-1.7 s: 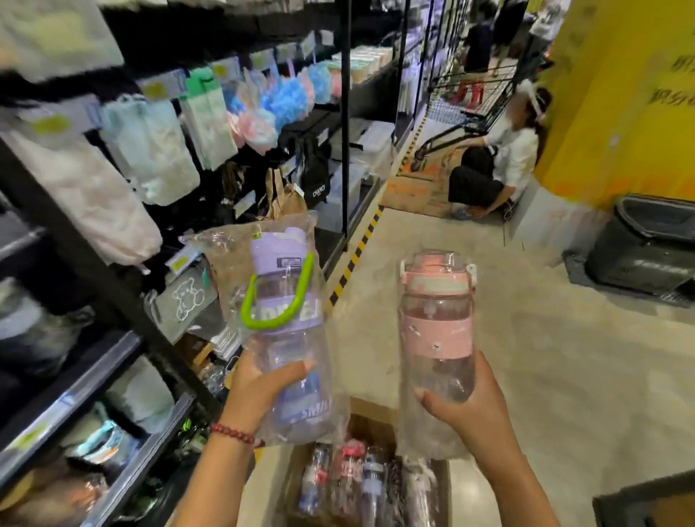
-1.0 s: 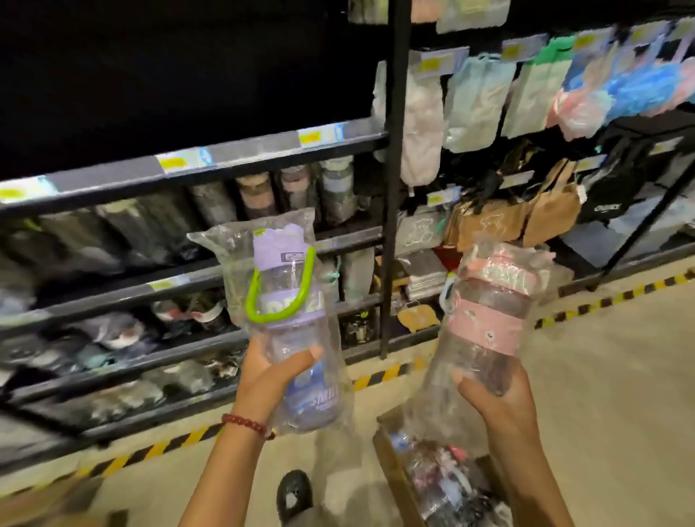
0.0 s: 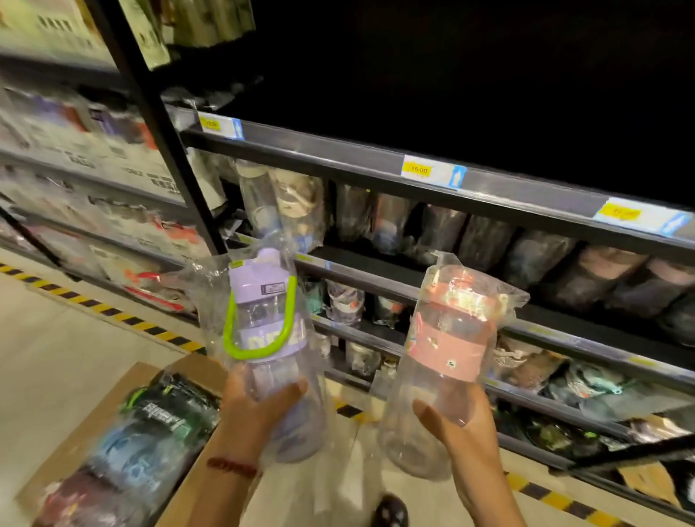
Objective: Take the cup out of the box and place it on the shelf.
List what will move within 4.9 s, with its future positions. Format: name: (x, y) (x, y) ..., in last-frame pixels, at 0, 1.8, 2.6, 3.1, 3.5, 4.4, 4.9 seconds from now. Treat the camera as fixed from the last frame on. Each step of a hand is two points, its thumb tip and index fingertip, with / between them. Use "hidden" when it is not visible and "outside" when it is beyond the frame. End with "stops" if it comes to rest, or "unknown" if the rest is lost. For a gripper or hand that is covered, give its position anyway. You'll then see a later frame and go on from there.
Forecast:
large purple lettered bottle with green handle: (271, 350) (344, 224) (354, 220) (356, 221) (351, 222) (347, 229) (347, 229)
clear bottle with pale pink lid and band: (443, 364) (401, 240) (398, 234) (398, 235) (393, 234) (387, 237) (387, 237)
left hand: (308, 384)/(281, 363) (356, 251)/(351, 236) (359, 256)/(343, 230) (359, 249)/(341, 231) (350, 257)/(341, 221) (339, 308)/(338, 259) (397, 523)/(444, 455)
right hand: (413, 416)/(437, 361) (374, 258)/(407, 248) (375, 258)/(402, 248) (377, 258)/(404, 248) (375, 261)/(399, 248) (382, 312)/(411, 281) outside

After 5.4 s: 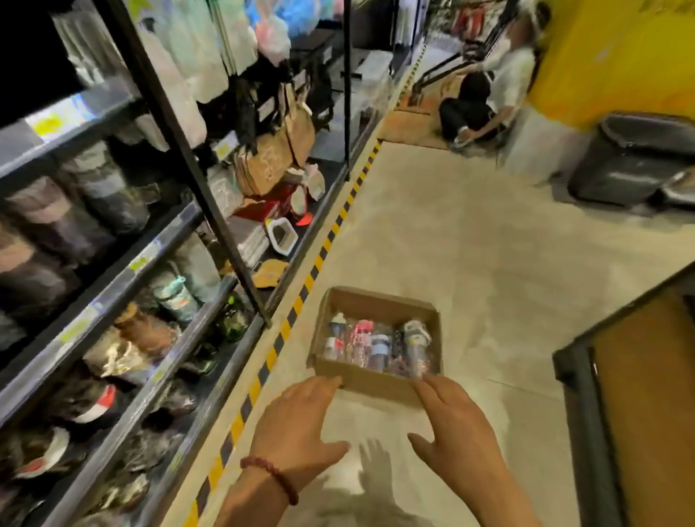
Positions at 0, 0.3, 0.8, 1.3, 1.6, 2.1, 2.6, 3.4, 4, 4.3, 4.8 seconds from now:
dark gray bottle in plastic wrap: (397, 350) (397, 350) (397, 350) (397, 350) (397, 350) (397, 350) (393, 349) (370, 278) (349, 163) (360, 136) (380, 178)
clear bottle with cream lid and lettered band: (416, 348) (416, 348) (416, 348) (416, 348) (416, 348) (415, 345) (413, 348) (406, 281) (416, 183) (448, 153) (494, 167)
left hand: (357, 429)/(344, 360) (398, 390)/(382, 326) (376, 284)/(369, 256) (383, 315)/(373, 305) (399, 343)/(385, 336) (402, 355)/(384, 352) (401, 350)/(386, 349) (382, 277)/(362, 284) (364, 172)/(347, 169) (384, 148)/(345, 134) (416, 192)/(371, 177)
right hand: (411, 469)/(413, 405) (426, 429)/(431, 367) (407, 305)/(419, 285) (407, 327)/(415, 319) (410, 352)/(423, 341) (405, 350)/(426, 348) (404, 350)/(411, 351) (396, 289)/(401, 279) (401, 190)/(414, 187) (432, 163)/(443, 157) (486, 182)/(482, 171)

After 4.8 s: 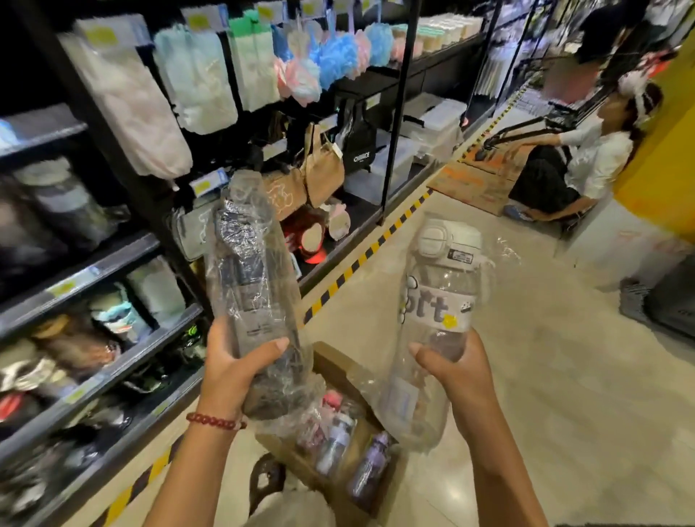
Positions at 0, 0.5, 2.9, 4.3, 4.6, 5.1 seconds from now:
dark gray bottle in plastic wrap: (256, 304) outside outside outside stops
clear bottle with cream lid and lettered band: (434, 328) (224, 365) outside outside outside outside
left hand: (296, 339)/(255, 295) outside outside outside outside outside
right hand: (411, 352)/(424, 324) (191, 422)/(211, 358) outside outside outside outside

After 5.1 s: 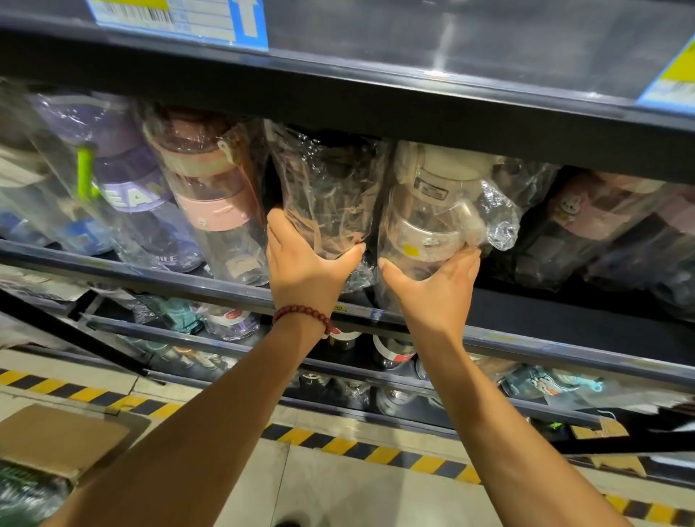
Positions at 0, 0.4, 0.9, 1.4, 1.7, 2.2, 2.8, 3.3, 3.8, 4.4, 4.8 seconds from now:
dark gray bottle in plastic wrap: (329, 204) (321, 229) stops
clear bottle with cream lid and lettered band: (428, 230) (419, 253) stops
left hand: (367, 243)/(303, 220) (354, 304)/(287, 241) outside unknown
right hand: (382, 257)/(450, 236) (420, 309)/(470, 272) outside unknown

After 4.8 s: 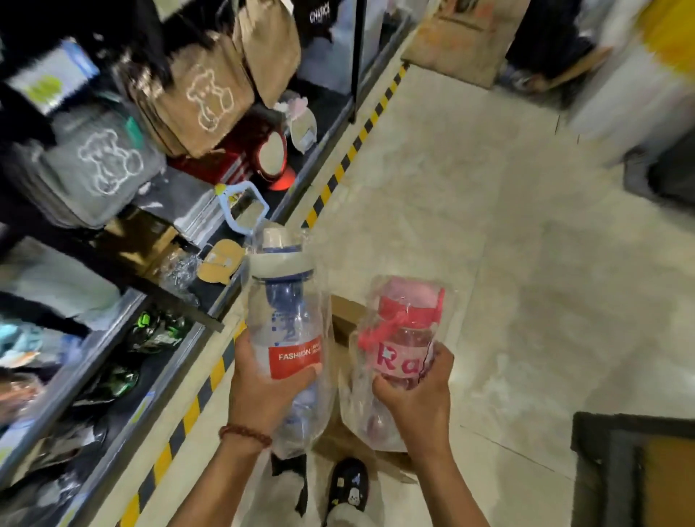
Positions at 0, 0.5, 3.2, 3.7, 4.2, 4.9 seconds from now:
blue bottle with white lid and red label: (289, 342) outside outside outside outside hidden
bright pink rabbit bottle: (400, 361) (316, 463) outside outside outside outside
left hand: (324, 368)/(270, 324) outside outside outside outside outside
right hand: (371, 379)/(417, 342) (266, 472)/(368, 344) outside outside outside outside

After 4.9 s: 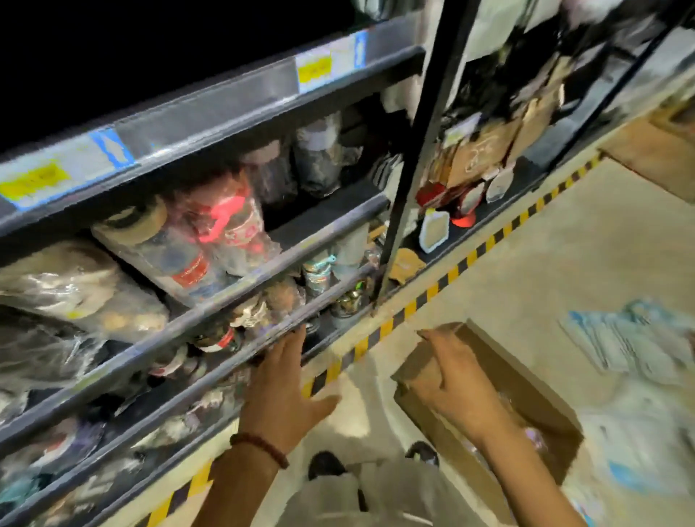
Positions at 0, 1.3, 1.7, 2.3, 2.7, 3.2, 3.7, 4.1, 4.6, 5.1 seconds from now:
clear bottle with light blue lid and band: hidden (517, 427) (517, 427) (493, 429) (490, 417) (550, 361) (635, 317) outside (569, 495) (299, 371)
purple plain-band bottle with green strap: (534, 440) (534, 440) (534, 440) (516, 454) (523, 444) (593, 399) outside outside (681, 335) (469, 277)
left hand: (343, 386)/(301, 318) (567, 456)/(558, 408) (503, 444)/(498, 415) (496, 444)/(486, 428) (490, 432)/(479, 409) (557, 376)/(529, 348) (648, 339)/(591, 285) outside/(665, 345) (588, 475)/(462, 397) (342, 366)/(264, 318)
right hand: (401, 381)/(413, 330) (595, 486)/(609, 472) (517, 460)/(529, 455) (496, 452)/(519, 464) (501, 444)/(523, 452) (560, 399)/(592, 401) outside outside (633, 396)/(679, 320) (445, 332)/(471, 259)

